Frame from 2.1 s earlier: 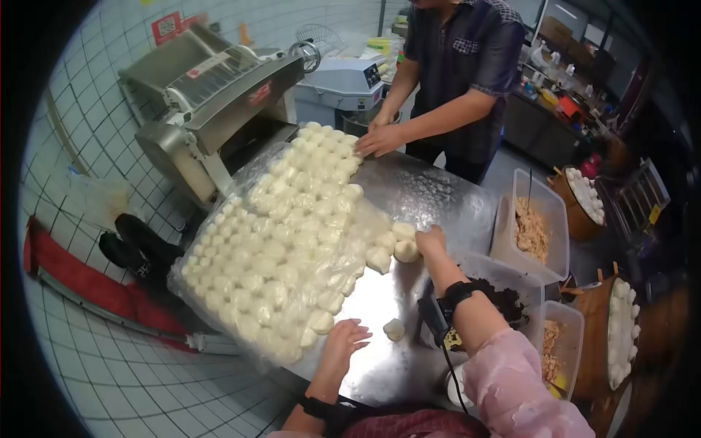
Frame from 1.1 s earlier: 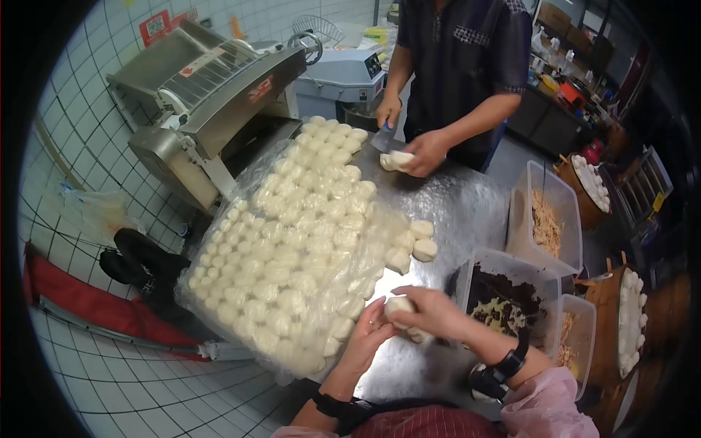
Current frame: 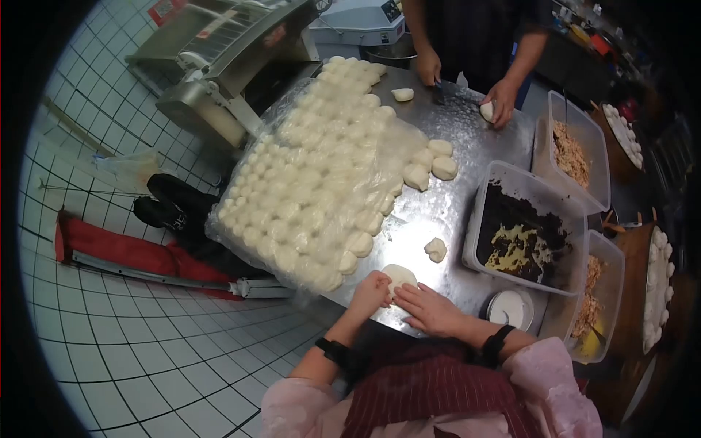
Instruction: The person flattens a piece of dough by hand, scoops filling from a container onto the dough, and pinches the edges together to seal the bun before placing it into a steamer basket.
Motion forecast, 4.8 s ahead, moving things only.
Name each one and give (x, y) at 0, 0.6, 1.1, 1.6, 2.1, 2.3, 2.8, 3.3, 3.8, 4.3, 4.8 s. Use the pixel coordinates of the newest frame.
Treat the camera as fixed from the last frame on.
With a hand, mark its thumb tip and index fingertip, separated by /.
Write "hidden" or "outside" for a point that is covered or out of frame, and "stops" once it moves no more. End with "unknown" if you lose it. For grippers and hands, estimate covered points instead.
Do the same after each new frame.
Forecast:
white dough piece (bun): (399, 279) (391, 289) (503, 303) (579, 321) (581, 320) (581, 320) (591, 287) (596, 281) (577, 284) (578, 284) (499, 254)
metal fork: (595, 330) (595, 330) (598, 337) (591, 304) (587, 278) (581, 285) (600, 311) (604, 312) (581, 314) (591, 317) hidden
left hand: (387, 278)/(389, 279) (358, 253)/(364, 255) (495, 284)/(511, 271) (586, 312)/(583, 308) (588, 311)/(583, 310) (588, 311)/(583, 310) (597, 273)/(592, 275) (598, 290)/(600, 275) (581, 290)/(581, 273) (585, 289)/(582, 273) (506, 248)/(505, 239)
right hand: (409, 321)/(398, 299) (398, 287)/(402, 281) (598, 306)/(603, 297) (612, 336)/(612, 334) (606, 307)/(605, 304) (598, 314)/(596, 312) (621, 334)/(613, 337) (623, 340)/(617, 340) (596, 336)/(592, 335) (608, 348)/(601, 345) (596, 312)/(602, 307)

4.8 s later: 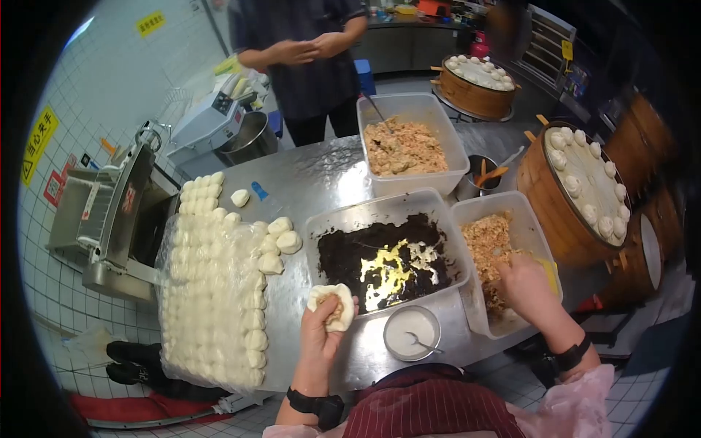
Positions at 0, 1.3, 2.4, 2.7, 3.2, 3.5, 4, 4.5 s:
white dough piece (bun): (332, 307) (303, 301) (307, 303) stops
paste-coated metal scooping utensil: hidden (406, 243) (427, 235) (385, 283) (377, 276) (372, 272) (390, 258) (393, 248)
left hand: (334, 299)/(335, 289) (288, 287)/(306, 284) (293, 290)/(310, 285) (292, 288)/(309, 285) (295, 291)/(312, 287) stops
right hand: (501, 282)/(505, 272) (381, 276)/(385, 275) (433, 254)/(436, 253) (398, 285)/(401, 285) (414, 288)/(421, 287) (383, 270)/(383, 275) (399, 271)/(400, 267) (404, 256)/(408, 256)

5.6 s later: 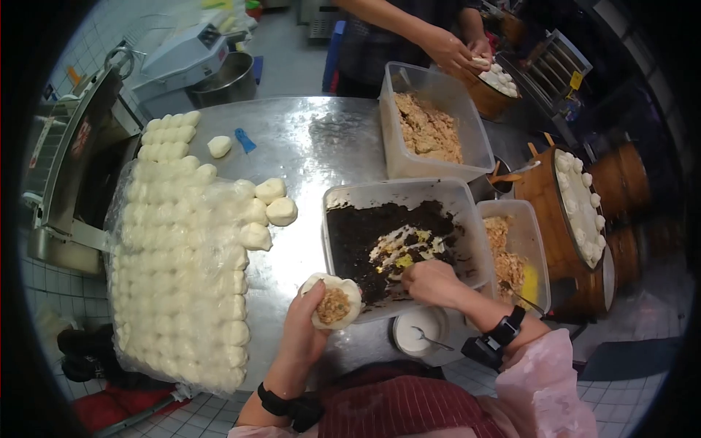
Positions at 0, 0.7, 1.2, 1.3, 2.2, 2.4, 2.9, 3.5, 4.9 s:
white dough piece (bun): (333, 302) (335, 301) (338, 303) (338, 301) (341, 302) (338, 302) (366, 279) (390, 272) (386, 310)
paste-coated metal scooping utensil: (396, 280) (389, 273) (397, 244) (408, 241) (408, 244) (396, 259) (432, 262) (444, 267) (396, 209)
left hand: (316, 284)/(335, 281) (316, 282)/(334, 278) (326, 284)/(334, 279) (325, 282)/(335, 277) (324, 284)/(332, 277) (323, 284)/(332, 277) (358, 264)/(364, 255) (404, 268)/(391, 245) (392, 306)/(389, 287)
right hand: (411, 284)/(410, 286) (409, 280)/(409, 274) (417, 255)/(414, 251) (426, 250)/(426, 248) (423, 253)/(420, 250) (407, 265)/(406, 264) (453, 258)/(442, 263) (471, 287)/(464, 280) (402, 233)/(402, 227)

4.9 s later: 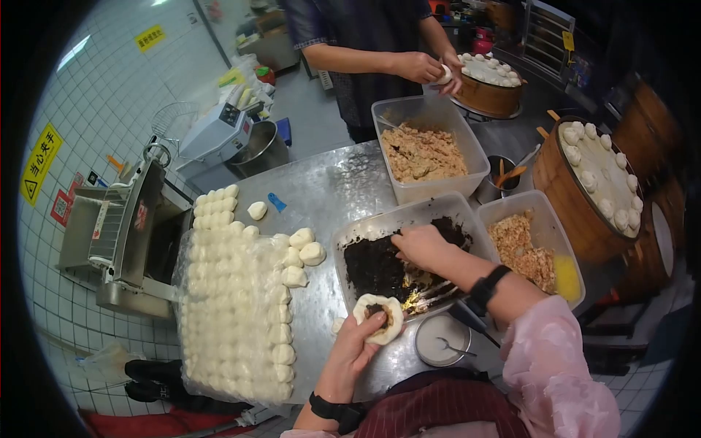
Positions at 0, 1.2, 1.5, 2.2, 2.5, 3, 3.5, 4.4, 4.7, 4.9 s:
white dough piece (bun): (379, 318) (417, 351) (427, 349) (437, 351) (432, 339) (433, 336) (434, 340) (435, 342) (433, 333) (434, 339)
small metal spoon: (453, 348) (456, 345) (466, 341) (462, 350) stops
left hand: (381, 313)/(383, 299) (407, 333)/(422, 333) (419, 330)/(433, 330) (438, 343)/(446, 331) (437, 335)/(442, 321) (440, 330)/(440, 311) (441, 333)/(443, 319) (441, 341)/(446, 324) (431, 321)/(441, 315) (437, 332)/(443, 321)
right hand: (403, 253)/(404, 247) (469, 348)/(464, 349) (486, 347)/(478, 347) (470, 352)/(470, 344) (456, 337)/(451, 330) (451, 330)/(446, 321) (448, 329)/(445, 322) (448, 335)/(448, 324) (454, 324)/(453, 315) (447, 333)/(445, 318)

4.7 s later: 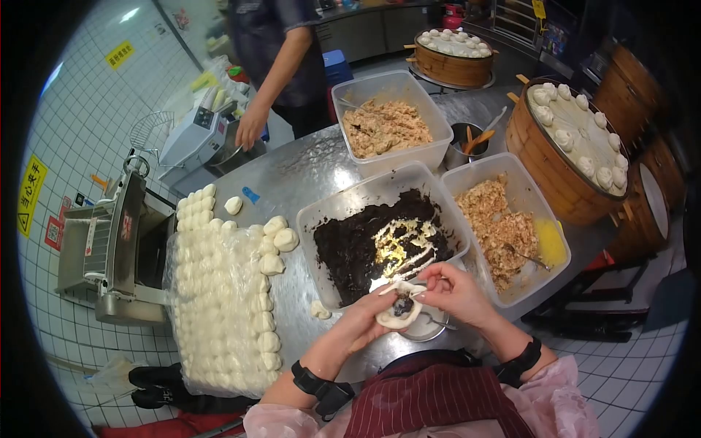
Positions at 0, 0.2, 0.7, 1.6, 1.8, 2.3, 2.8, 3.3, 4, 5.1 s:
left hand: (395, 293)/(409, 286) (405, 304)/(412, 293) (398, 288)/(410, 285) (409, 302)/(413, 287) (403, 291)/(406, 272) (405, 296)/(411, 270) (404, 299)/(416, 285) (399, 290)/(412, 287) (372, 257)/(419, 280) (380, 247)/(406, 280)

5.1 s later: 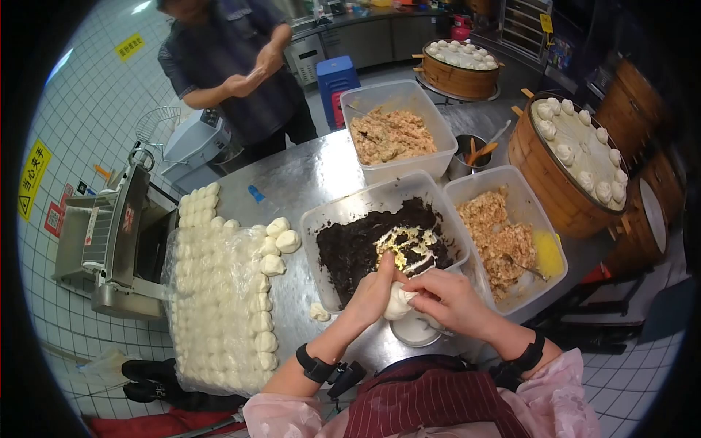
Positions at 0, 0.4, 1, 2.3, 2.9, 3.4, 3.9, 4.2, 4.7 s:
white dough piece (bun): (399, 301) (415, 279) (412, 278) (393, 297) (403, 268) (371, 272) (364, 275) stops
left hand: (384, 251)/(407, 285) (367, 238)/(411, 274) (373, 246)/(412, 274) (382, 251)/(407, 285) (360, 245)/(408, 262) (350, 252)/(383, 251) (348, 260)/(377, 254) (334, 254)/(365, 254) (335, 252)/(359, 262)
right hand: (415, 301)/(410, 287) (431, 272)/(422, 264) (430, 272)/(420, 262) (410, 296)/(408, 285) (415, 267)/(399, 227) (402, 263)/(399, 239) (390, 290)/(388, 269) (390, 286)/(387, 270) (382, 280)/(380, 270)

